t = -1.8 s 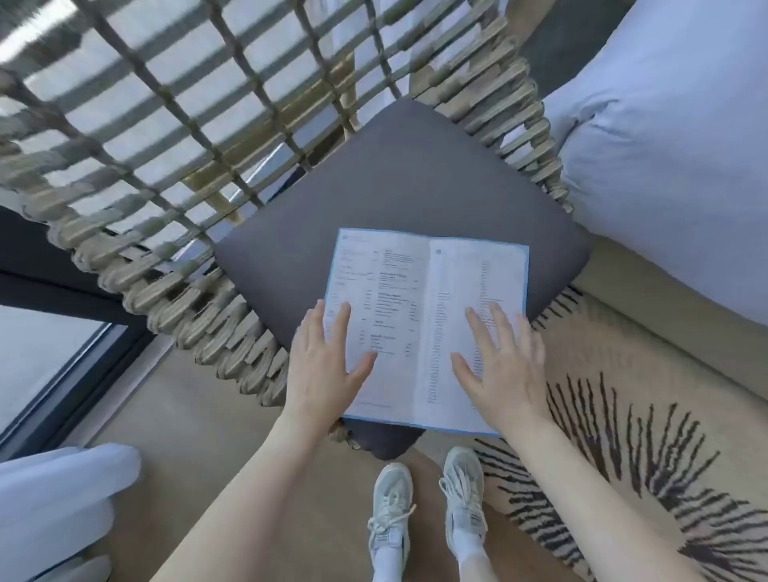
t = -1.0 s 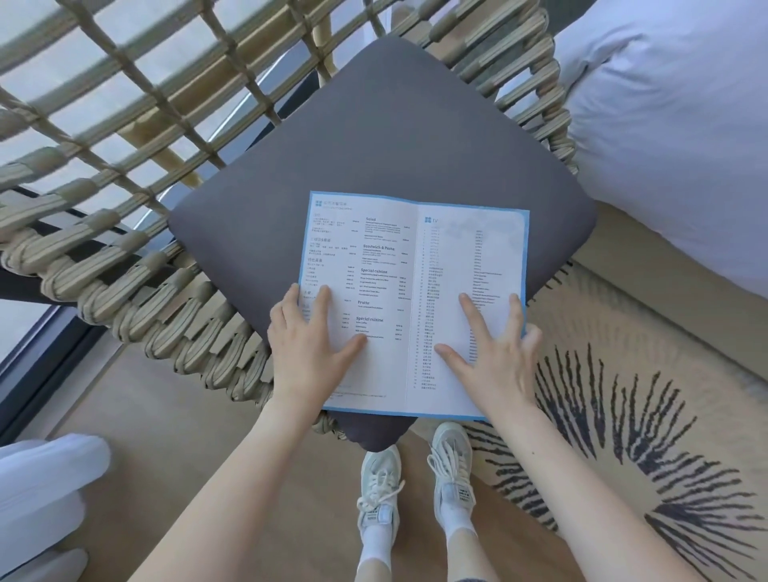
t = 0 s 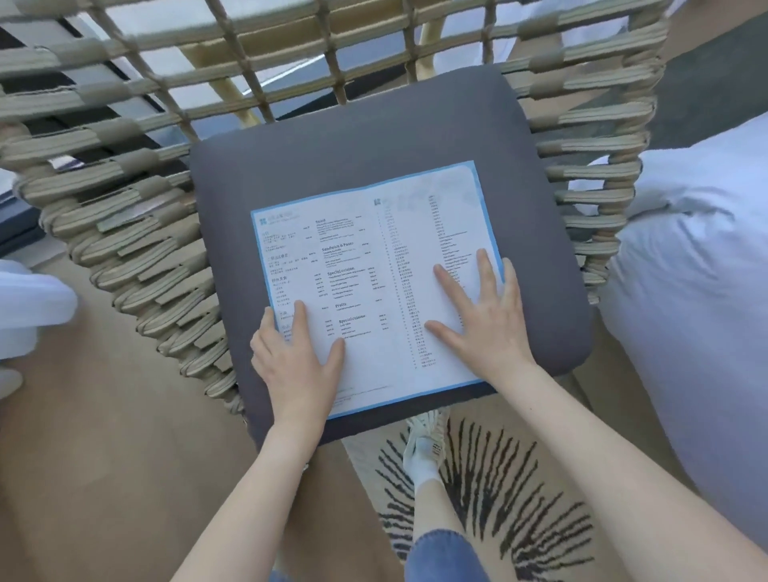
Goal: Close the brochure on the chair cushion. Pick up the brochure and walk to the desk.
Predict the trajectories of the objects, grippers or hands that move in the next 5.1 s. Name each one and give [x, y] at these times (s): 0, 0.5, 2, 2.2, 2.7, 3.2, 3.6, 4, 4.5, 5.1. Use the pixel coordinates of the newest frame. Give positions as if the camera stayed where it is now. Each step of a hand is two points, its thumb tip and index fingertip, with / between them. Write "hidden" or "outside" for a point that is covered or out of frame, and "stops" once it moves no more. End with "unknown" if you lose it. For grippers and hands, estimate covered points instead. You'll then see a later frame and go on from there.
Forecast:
white brochure with blue border: [386, 292] [390, 283] [400, 285] [425, 276] [461, 264] [454, 270] [447, 266] [443, 264] [452, 261] [446, 269]
left hand: [337, 339]/[299, 307] [340, 337]/[301, 309] [340, 346]/[307, 289] [391, 330]/[361, 269] [474, 296]/[478, 228] [513, 281]/[488, 251] [516, 288]/[474, 251] [511, 285]/[464, 261] [484, 265]/[456, 227] [429, 216]/[408, 183]
right hand: [431, 317]/[444, 265] [448, 304]/[449, 261] [487, 314]/[500, 241] [487, 315]/[499, 242] [508, 276]/[520, 228] [539, 274]/[539, 240] [544, 274]/[540, 242] [540, 277]/[538, 243] [531, 257]/[532, 220] [461, 206]/[470, 167]

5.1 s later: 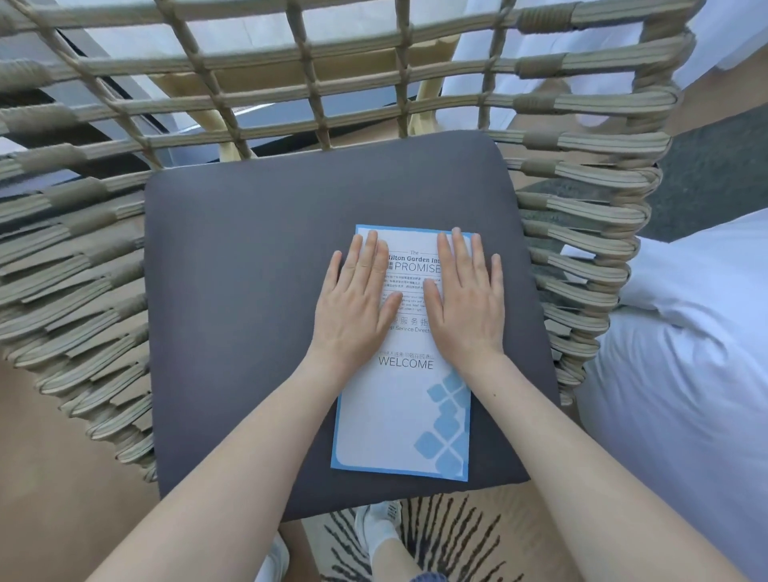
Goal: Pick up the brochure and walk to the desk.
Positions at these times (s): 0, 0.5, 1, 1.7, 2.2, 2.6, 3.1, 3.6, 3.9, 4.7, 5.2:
white brochure with blue border: [408, 346] [407, 348] [409, 348] [410, 350] [407, 362] [388, 400] hidden hidden hidden hidden hidden
left hand: [395, 288]/[378, 246] [396, 288]/[377, 244] [387, 397]/[377, 346] [382, 395]/[377, 343] [374, 379]/[365, 321] [347, 431]/[348, 345] unknown
right hand: [432, 280]/[447, 238] [427, 280]/[446, 236] [422, 379]/[445, 332] [430, 379]/[452, 325] [428, 377]/[458, 329] [440, 415]/[463, 354] unknown

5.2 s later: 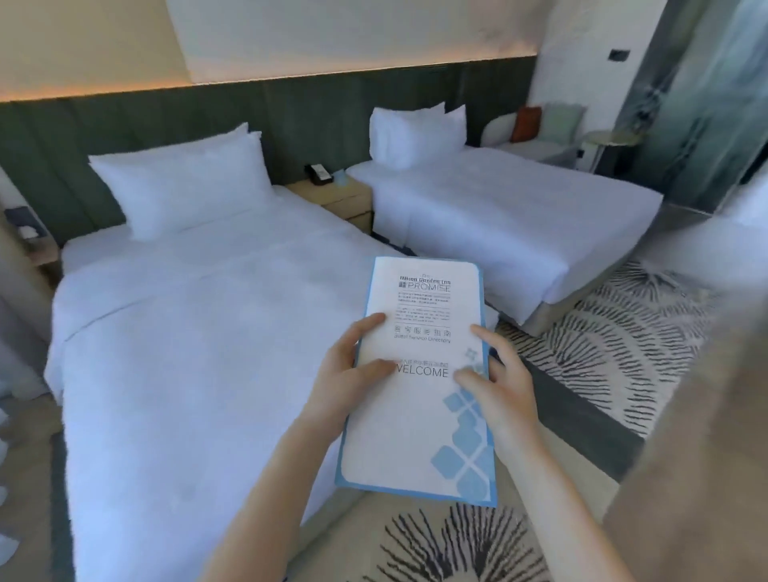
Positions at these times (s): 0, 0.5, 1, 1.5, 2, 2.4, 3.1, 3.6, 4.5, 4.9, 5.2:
white brochure with blue border: [421, 367] [560, 319] [561, 250] [633, 241] [710, 210] [727, 177] outside outside outside outside outside
left hand: [392, 364]/[388, 320] [533, 308]/[542, 276] [543, 240]/[554, 218] [617, 232]/[627, 213] [697, 202]/[698, 189] [713, 175]/[715, 162] outside outside outside outside outside
right hand: [455, 376]/[463, 330] [590, 336]/[613, 304] [581, 260]/[605, 240] [653, 250]/[676, 237] [730, 218]/[748, 205] [744, 178]/[760, 168] outside outside outside outside outside

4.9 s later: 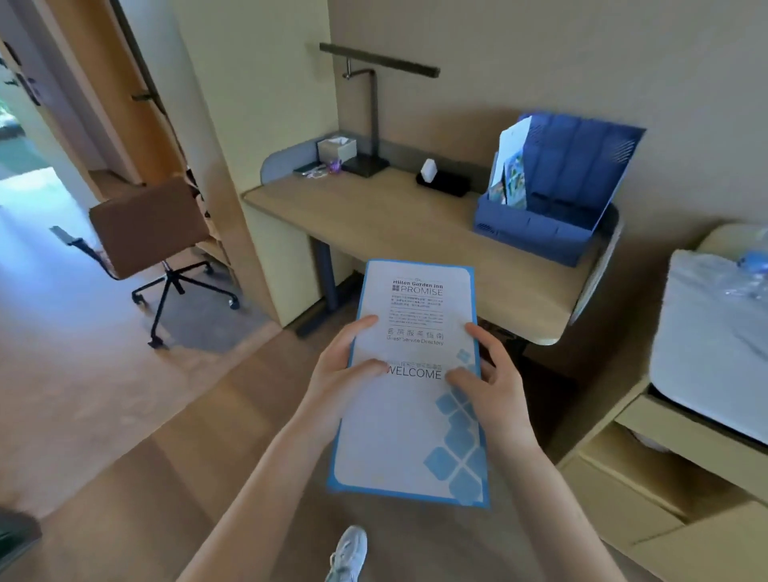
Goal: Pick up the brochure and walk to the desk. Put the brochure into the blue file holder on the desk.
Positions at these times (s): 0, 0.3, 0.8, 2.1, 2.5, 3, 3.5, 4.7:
white brochure with blue border: [414, 371] [432, 280] [485, 228] [545, 134] [530, 158] [516, 170] [508, 170] [514, 165]
left hand: [385, 370]/[382, 324] [411, 272]/[418, 237] [470, 221]/[479, 196] [522, 143]/[536, 119] [517, 170]/[524, 149] [507, 189]/[514, 163] stops
right hand: [446, 374]/[463, 328] [459, 292]/[477, 260] [506, 238]/[525, 216] [552, 152]/[572, 123] [535, 174]/[545, 146] [520, 182]/[529, 156] [514, 182]/[522, 155] [521, 184]/[530, 151]

